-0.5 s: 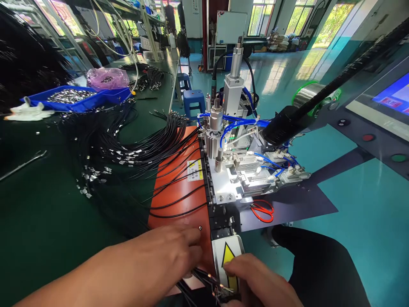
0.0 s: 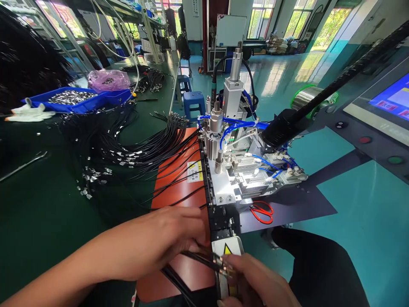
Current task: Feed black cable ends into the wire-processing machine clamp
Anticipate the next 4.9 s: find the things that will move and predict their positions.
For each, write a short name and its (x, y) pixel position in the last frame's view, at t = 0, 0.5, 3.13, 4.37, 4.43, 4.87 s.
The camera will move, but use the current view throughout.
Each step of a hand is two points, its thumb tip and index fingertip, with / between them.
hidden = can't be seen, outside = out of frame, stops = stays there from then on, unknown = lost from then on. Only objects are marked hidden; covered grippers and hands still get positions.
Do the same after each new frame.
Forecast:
bunch of black cables: (185, 269) (199, 272) (181, 275) (182, 283) (181, 283) (188, 290)
left hand: (195, 239)/(206, 260) (212, 244)/(215, 257) (158, 254)/(163, 265) (175, 256)/(174, 270) (177, 252)/(177, 266) (219, 241)/(225, 247)

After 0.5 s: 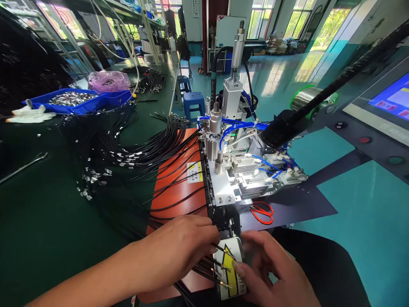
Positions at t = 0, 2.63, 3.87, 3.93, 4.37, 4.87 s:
bunch of black cables: (198, 273) (181, 276) (181, 284) (181, 284) (188, 292) (200, 282)
left hand: (212, 244)/(215, 258) (158, 255)/(162, 266) (174, 257)/(173, 271) (176, 253)/(176, 267) (219, 242)/(225, 248) (224, 231)/(227, 235)
right hand: (239, 263)/(239, 245) (214, 269)/(210, 280) (211, 284)/(205, 279) (211, 287)/(206, 279) (241, 239)/(236, 232) (251, 239)/(244, 229)

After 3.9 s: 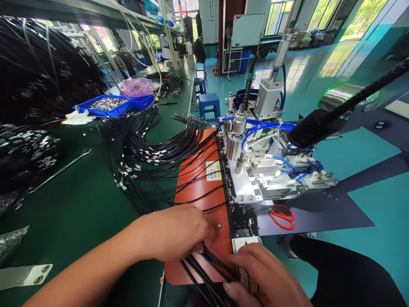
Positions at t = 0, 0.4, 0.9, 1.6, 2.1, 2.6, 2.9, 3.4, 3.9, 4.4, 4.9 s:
bunch of black cables: (204, 271) (212, 279) (222, 273) (222, 274) (221, 274) (222, 273) (222, 274) (224, 273) stops
left hand: (200, 243)/(201, 255) (240, 238)/(246, 244) (244, 228)/(246, 233) (244, 229)/(243, 236) (244, 229)/(242, 238) (242, 228)/(239, 236) (243, 230)/(242, 239) (242, 230)/(245, 232) (234, 228)/(246, 227) (231, 228)/(244, 228) (231, 232)/(244, 232)
right hand: (232, 280)/(227, 272) (262, 238)/(257, 231) (272, 239)/(265, 229) (267, 241)/(259, 226) (261, 234)/(258, 237) (254, 233)/(250, 236) (265, 219)/(264, 232) (256, 216)/(256, 231) (254, 213)/(253, 226) stops

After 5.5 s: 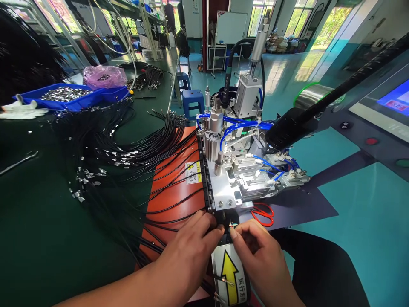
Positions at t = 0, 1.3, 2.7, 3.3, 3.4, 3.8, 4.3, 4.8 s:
black cable with stripped end: (164, 229) (161, 230) (161, 230) (172, 219) stops
bunch of black cables: (206, 287) (204, 290) (207, 291) (208, 288) (208, 288) (201, 273) (188, 278) (201, 286)
left hand: (211, 243)/(226, 236) (219, 239)/(225, 239) (204, 250)/(213, 238) (212, 262)/(219, 260) (215, 259)/(226, 259) (218, 248)/(231, 254) (191, 243)/(207, 249) (225, 249)/(229, 243)
right hand: (232, 231)/(234, 243) (238, 222)/(234, 226) (239, 232)/(237, 235) (236, 251)/(232, 257) (239, 250)/(235, 257) (225, 266)/(223, 257) (232, 279)/(245, 295) (253, 249)/(257, 260)

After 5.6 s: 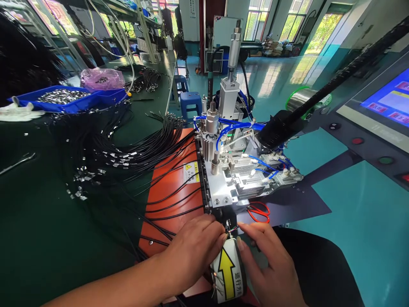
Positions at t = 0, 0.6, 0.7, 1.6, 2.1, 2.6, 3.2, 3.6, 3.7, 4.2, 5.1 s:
right hand: (243, 243)/(238, 227) (243, 247)/(237, 231) (243, 248)/(237, 231) (240, 230)/(235, 232) (241, 238)/(236, 227) (242, 241)/(236, 228) (242, 246)/(237, 230) (240, 236)/(236, 239) (240, 237)/(235, 240) (241, 234)/(239, 241) (237, 221)/(237, 236)

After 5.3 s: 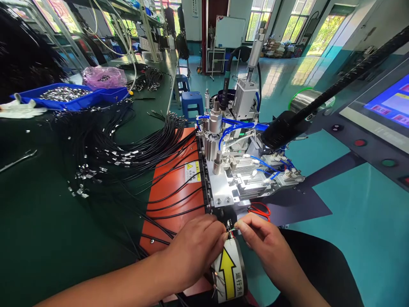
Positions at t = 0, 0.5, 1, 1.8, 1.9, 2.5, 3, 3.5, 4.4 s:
bunch of black cables: (201, 284) (201, 284) (201, 283) (203, 278) stops
left hand: (225, 234)/(220, 246) (224, 235)/(220, 246) (224, 235)/(221, 245) (220, 234)/(223, 237) (219, 234)/(223, 236) (215, 238)/(229, 228) stops
right hand: (239, 222)/(237, 236) (236, 223)/(235, 235) (236, 222)/(235, 232) (237, 219)/(240, 235) (237, 219)/(239, 234) (235, 216)/(235, 229) stops

